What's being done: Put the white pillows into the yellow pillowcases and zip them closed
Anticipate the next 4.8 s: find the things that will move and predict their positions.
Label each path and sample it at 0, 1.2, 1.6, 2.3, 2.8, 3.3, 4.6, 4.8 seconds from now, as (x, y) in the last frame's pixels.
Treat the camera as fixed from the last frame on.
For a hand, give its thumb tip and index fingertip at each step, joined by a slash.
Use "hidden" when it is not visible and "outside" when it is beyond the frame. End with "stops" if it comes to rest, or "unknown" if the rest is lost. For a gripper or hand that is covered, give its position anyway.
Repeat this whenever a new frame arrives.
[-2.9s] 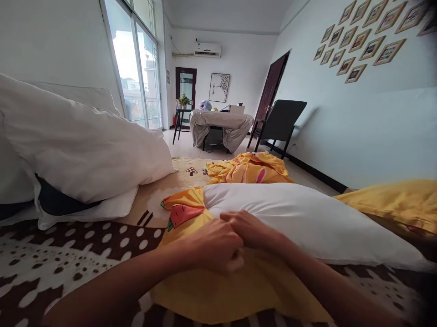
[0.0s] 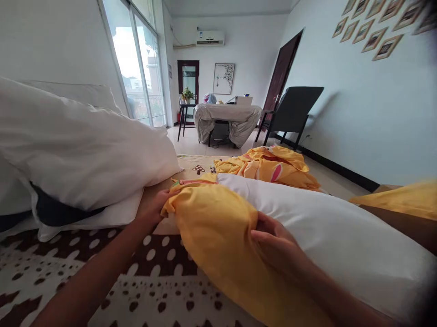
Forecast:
white pillow: (324, 236) (261, 225) (215, 208) stops
yellow carrot-print pillowcase: (222, 236) (211, 232) (208, 228) (212, 223) (206, 237) stops
left hand: (186, 196)/(187, 194) (169, 203)/(167, 210) (160, 204)/(170, 197) (169, 200)/(173, 201) (169, 193)/(175, 190) (171, 194)/(175, 192) (173, 201)/(177, 201) (170, 198)/(176, 197)
right hand: (247, 235)/(232, 218) (229, 199)/(231, 193) (183, 219)/(189, 223) (184, 243)/(185, 247) (177, 189)/(178, 195) (179, 193)/(177, 197) (176, 199)/(176, 199) (189, 196)/(186, 190)

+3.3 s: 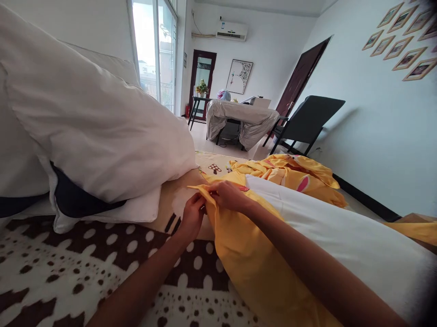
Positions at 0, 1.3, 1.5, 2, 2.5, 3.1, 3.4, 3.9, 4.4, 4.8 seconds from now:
yellow carrot-print pillowcase: (249, 250) (250, 250) (249, 251) (248, 242) (247, 246) (256, 243) (258, 247) (268, 246) (267, 249) (261, 250)
left hand: (208, 196)/(209, 194) (209, 204)/(210, 204) (204, 199)/(208, 199) (200, 194)/(205, 191) (194, 191)/(199, 189) (204, 209)/(196, 214) (198, 200)/(196, 202) (197, 190)/(197, 188) (200, 190)/(204, 187) (202, 191)/(204, 189)
right hand: (211, 195)/(208, 199) (210, 201)/(207, 201) (225, 201)/(220, 193) (277, 252)/(261, 240) (314, 293)/(298, 285) (275, 212)/(263, 200) (277, 217)/(266, 204) (299, 226)/(287, 213) (239, 195)/(231, 196) (202, 191)/(206, 199)

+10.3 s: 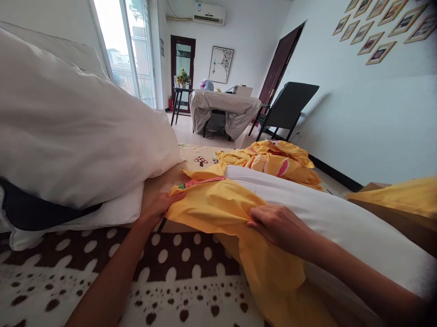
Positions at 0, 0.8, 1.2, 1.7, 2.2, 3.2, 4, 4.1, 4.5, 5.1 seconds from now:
white pillow: (321, 232) (321, 232) (321, 232) (321, 232) (321, 232) (342, 234) (356, 243) (356, 244) (350, 241) (348, 242)
yellow carrot-print pillowcase: (242, 227) (244, 226) (241, 231) (240, 238) (259, 230) (271, 222) (266, 229) (267, 227) (271, 248) (267, 224)
left hand: (186, 195)/(185, 195) (186, 192)/(187, 191) (182, 200)/(181, 196) (177, 189)/(180, 189) (196, 249)/(198, 245) (303, 301)/(313, 300) (241, 215)/(234, 218) (238, 208)/(231, 212) (224, 239)/(219, 245) (287, 290)/(299, 263)
right hand: (246, 222)/(256, 228) (244, 188)/(247, 192) (235, 193)/(242, 191) (285, 242)/(266, 236) (299, 241)/(276, 240) (290, 202)/(280, 202) (296, 232)/(279, 227) (307, 258)/(278, 239) (336, 255)/(320, 252) (269, 196)/(266, 190)

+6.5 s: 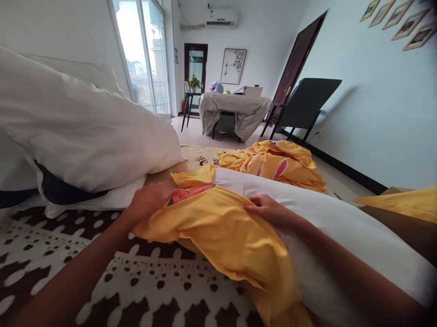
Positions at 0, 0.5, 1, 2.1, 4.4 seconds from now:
white pillow: (318, 236) (309, 236) (331, 182) (278, 206) (360, 220)
yellow carrot-print pillowcase: (229, 232) (218, 230) (207, 191) (177, 180) (194, 162)
left hand: (180, 190)/(172, 192) (184, 195)/(185, 207) (193, 173)/(192, 157) (157, 160)/(161, 169) (248, 156)/(243, 157)
right hand: (241, 210)/(248, 213) (248, 179)/(250, 183) (343, 109)/(337, 133) (193, 153)/(183, 145) (285, 184)/(280, 156)

